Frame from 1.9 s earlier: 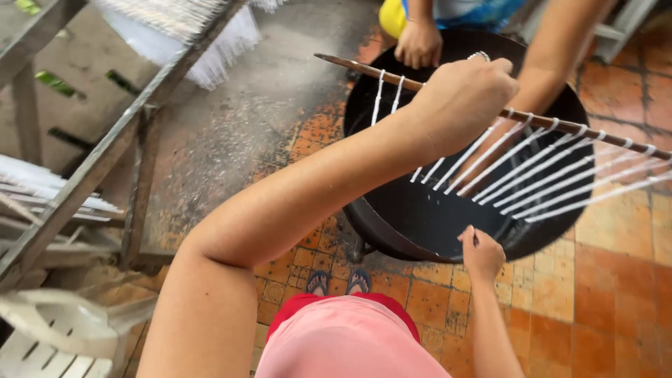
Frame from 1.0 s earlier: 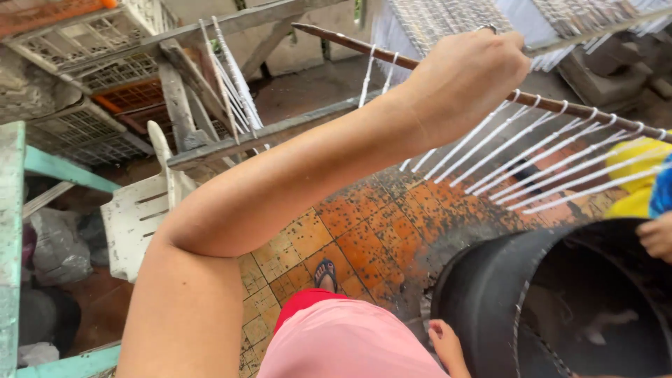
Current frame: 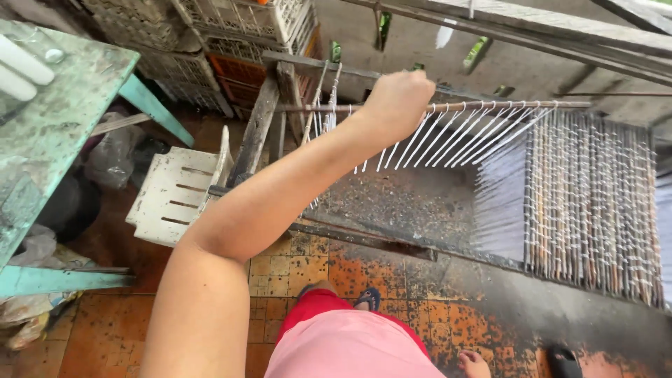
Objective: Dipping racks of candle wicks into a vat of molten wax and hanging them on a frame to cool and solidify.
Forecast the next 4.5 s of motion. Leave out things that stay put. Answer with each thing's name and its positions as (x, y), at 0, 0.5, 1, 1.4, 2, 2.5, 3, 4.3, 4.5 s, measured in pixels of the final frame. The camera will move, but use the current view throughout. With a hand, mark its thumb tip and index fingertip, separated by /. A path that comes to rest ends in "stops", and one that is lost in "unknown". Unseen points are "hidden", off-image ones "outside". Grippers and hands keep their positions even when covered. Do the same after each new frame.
wooden rod with white candle wicks: (428, 107) (380, 132) (357, 143) (342, 145) (336, 144) stops
dark wooden rod with white candle wicks: hidden hidden hidden hidden hidden hidden hidden (542, 127) (569, 121)
left hand: (414, 106)/(418, 105) (379, 129)/(375, 131) (358, 151)/(351, 152) (344, 150)/(337, 151) (339, 147)/(332, 146) (371, 138)/(362, 133) (488, 184)/(491, 191) (546, 132)/(538, 128) (570, 130)/(557, 124)
right hand: (461, 351)/(461, 354) (433, 333)/(431, 333) (432, 328)/(431, 328) (429, 329)/(427, 329) (426, 331)/(426, 331) (438, 339)/(434, 345) (501, 331)/(499, 333) (496, 300)/(509, 291) (448, 325)/(457, 315)

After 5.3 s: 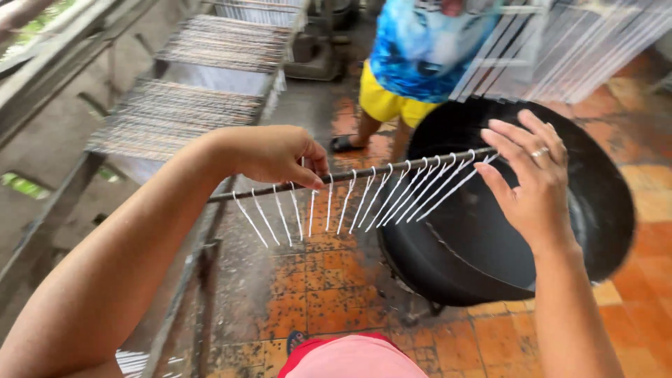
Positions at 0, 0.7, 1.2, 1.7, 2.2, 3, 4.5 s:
dark wooden rod with white candle wicks: (352, 175) (614, 211) (637, 180) (564, 176) (529, 213) (470, 225) (560, 168)
left hand: (324, 189)/(318, 188) (566, 211)/(558, 199) (623, 176)/(611, 175) (549, 176)/(545, 172) (517, 217)/(512, 212) (460, 228)/(457, 225) (541, 174)/(540, 166)
right hand: (480, 161)/(486, 136) outside outside (666, 224)/(657, 231) (586, 250)/(580, 251) (577, 247)/(573, 252) (636, 171)/(644, 155)

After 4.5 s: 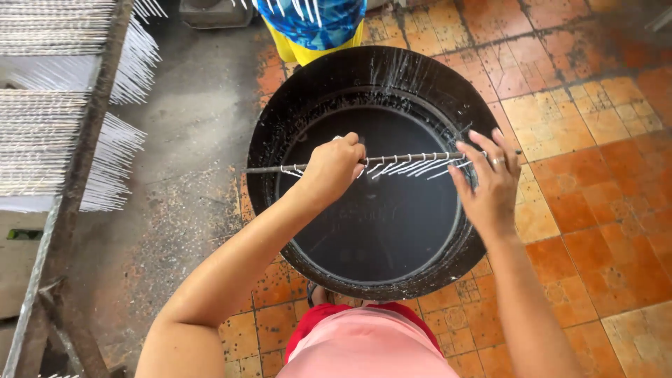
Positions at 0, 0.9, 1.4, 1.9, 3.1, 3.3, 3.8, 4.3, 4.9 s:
dark wooden rod with white candle wicks: (380, 161) (385, 183) (375, 187) (380, 223) (387, 169) (383, 159) (368, 170) (382, 173) (392, 175)
left hand: (360, 170)/(356, 162) (358, 188)/(357, 177) (363, 194)/(358, 187) (364, 229)/(362, 225) (359, 176)/(359, 170) (354, 168)/(352, 158) (359, 177)/(354, 166) (312, 180)/(309, 156) (347, 189)/(347, 165)
right hand: (450, 163)/(459, 142) (441, 191)/(448, 167) (418, 251)/(423, 234) (423, 245)/(420, 238) (450, 185)/(458, 167) (434, 170)/(441, 150) (435, 175)/(429, 162) (456, 178)/(449, 164) (465, 184)/(457, 168)

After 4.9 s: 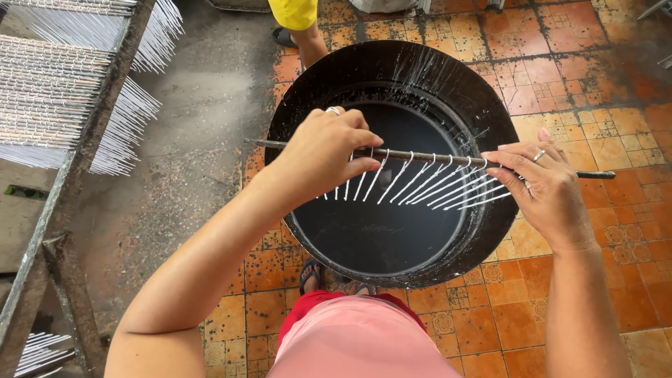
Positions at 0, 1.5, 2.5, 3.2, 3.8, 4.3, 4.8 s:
dark wooden rod with white candle wicks: (422, 156) (454, 145) (470, 159) (413, 201) (381, 190) (376, 189) (399, 176)
left hand: (378, 166)/(379, 143) (418, 153)/(411, 146) (435, 166)/(429, 158) (387, 208)/(383, 201) (366, 191)/(363, 189) (363, 190)/(361, 188) (377, 179)/(374, 173)
right hand: (492, 173)/(487, 156) (364, 209)/(364, 217) (374, 215)/(374, 227) (399, 260)/(400, 262) (411, 251)/(411, 250) (415, 241)/(414, 233) (455, 189)/(454, 189)

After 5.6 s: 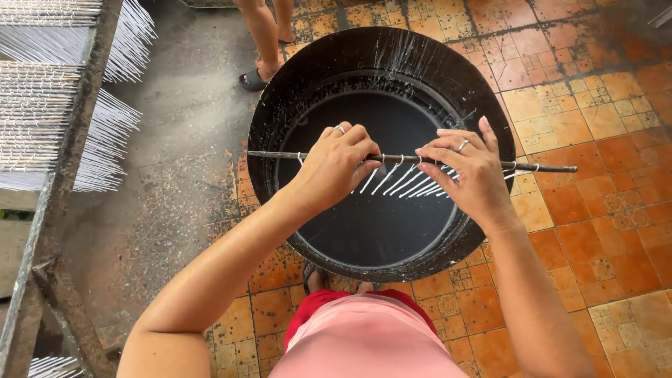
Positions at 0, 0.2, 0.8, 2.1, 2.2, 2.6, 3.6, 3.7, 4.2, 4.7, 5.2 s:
dark wooden rod with white candle wicks: (410, 160) (408, 167) (371, 106) (374, 88) (378, 90) (388, 114) (381, 151) (380, 134) (369, 172) (373, 192) (370, 195)
left hand: (379, 165)/(375, 155) (377, 171)/(373, 162) (352, 112)/(347, 109) (351, 97)/(345, 91) (352, 99)/(347, 93) (355, 125)/(345, 117) (359, 161)/(352, 156) (358, 144)/(351, 139) (354, 178)/(350, 175) (357, 197)/(355, 195) (355, 199)/(353, 196)
right hand: (419, 167)/(420, 154) (432, 166)/(438, 142) (408, 235)/(404, 228) (406, 234)/(402, 230) (405, 237)/(401, 233) (398, 244)/(398, 238) (392, 243)/(394, 239) (394, 241)/(395, 239) (397, 238)/(396, 234) (399, 232)/(397, 230) (399, 231)/(397, 229)

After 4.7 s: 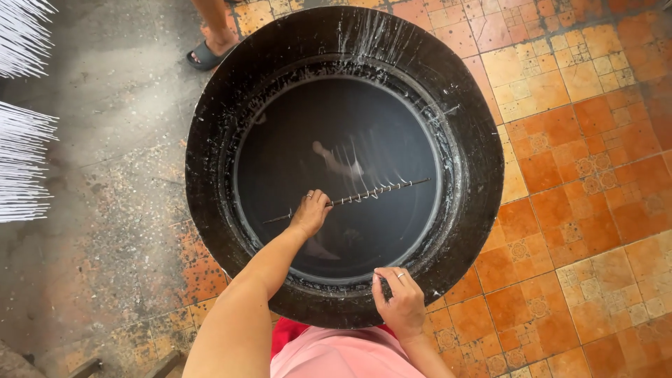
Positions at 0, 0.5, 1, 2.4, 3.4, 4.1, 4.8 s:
dark wooden rod with white candle wicks: (348, 200) (344, 201) (338, 171) (384, 198) (358, 211) (373, 216) (404, 238)
left hand: (330, 207)/(328, 205) (328, 207)/(326, 204) (322, 180)/(317, 176) (319, 219)/(298, 212) (339, 221)/(333, 215) (349, 228)/(341, 221) (354, 253)/(341, 246)
right hand: (378, 276)/(375, 272) (377, 274)/(376, 271) (376, 283)/(374, 279) (379, 292)/(377, 292) (372, 293)/(377, 298) (374, 293)/(377, 294) (494, 240)/(498, 211)

